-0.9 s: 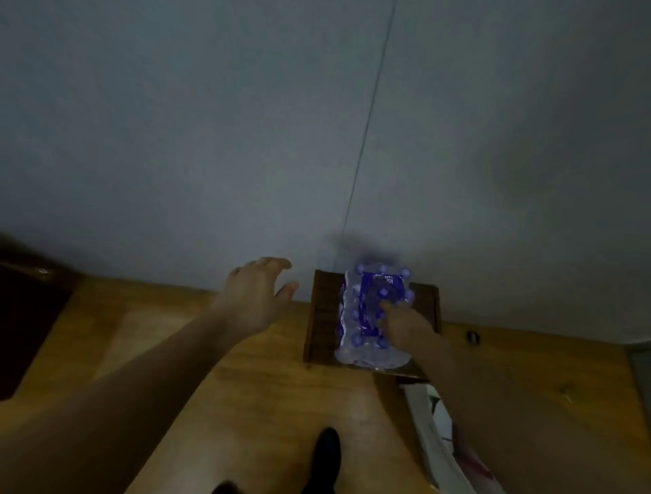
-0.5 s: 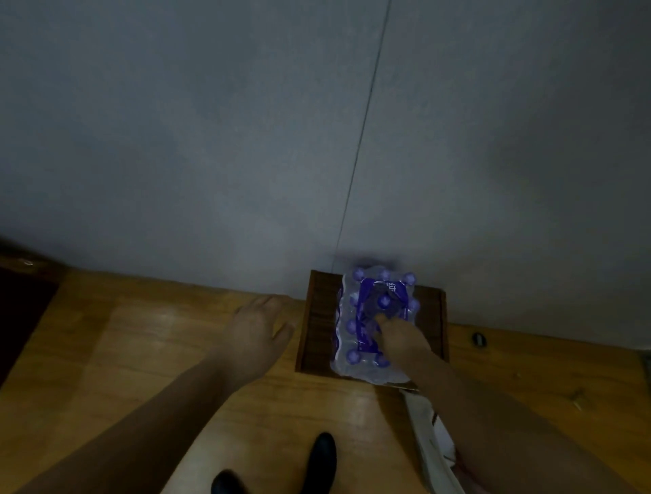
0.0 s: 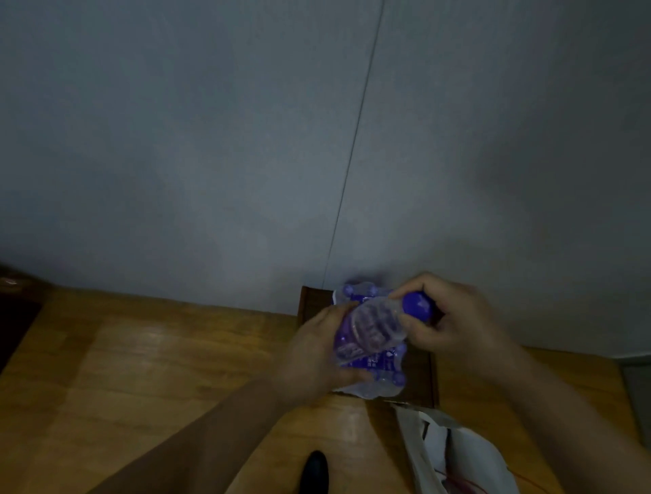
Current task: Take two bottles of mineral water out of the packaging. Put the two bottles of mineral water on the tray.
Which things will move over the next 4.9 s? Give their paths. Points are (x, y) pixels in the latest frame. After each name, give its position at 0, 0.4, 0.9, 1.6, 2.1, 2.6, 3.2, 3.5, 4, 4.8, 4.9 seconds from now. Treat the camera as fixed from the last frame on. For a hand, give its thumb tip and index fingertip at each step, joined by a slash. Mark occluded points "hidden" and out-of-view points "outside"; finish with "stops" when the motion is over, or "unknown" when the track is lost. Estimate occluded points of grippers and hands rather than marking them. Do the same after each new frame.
water bottle with purple label and cap: (372, 327) (303, 323) (215, 339) hidden hidden hidden hidden hidden outside outside outside
water bottle with purple label and cap: hidden hidden (362, 320) hidden hidden hidden hidden hidden outside outside outside
left hand: (372, 373)/(361, 307) (319, 362)/(302, 315) (253, 373)/(230, 318) unknown
right hand: (397, 320)/(394, 301) (366, 324)/(368, 309) (375, 310)/(382, 306) unknown

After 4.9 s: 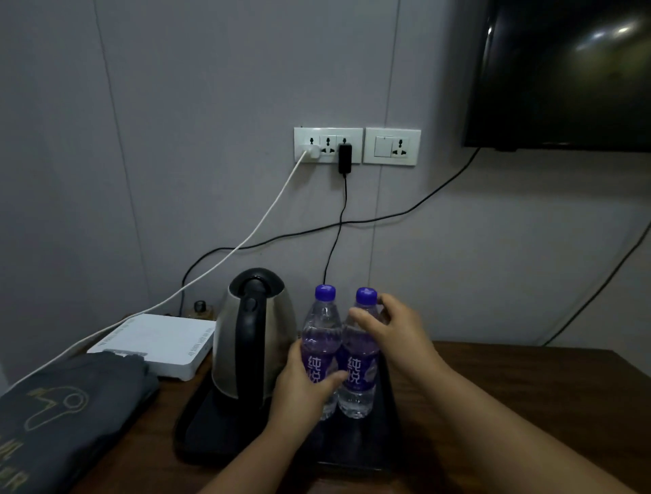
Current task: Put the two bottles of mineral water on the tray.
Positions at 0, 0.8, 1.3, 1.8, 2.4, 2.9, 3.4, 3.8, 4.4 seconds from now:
left hand: (347, 376)/(318, 340) (339, 392)/(316, 358) (333, 397)/(322, 363) (330, 392)/(320, 363) (330, 390)/(320, 363) (330, 395)/(321, 374) outside/(326, 460) outside/(329, 446) outside/(329, 451)
right hand: (350, 311)/(358, 308) (347, 401)/(356, 359) (343, 397)/(357, 363) (344, 393)/(360, 361) (344, 392)/(359, 360) (346, 400)/(361, 360) outside/(360, 436) outside/(364, 446) outside/(364, 446)

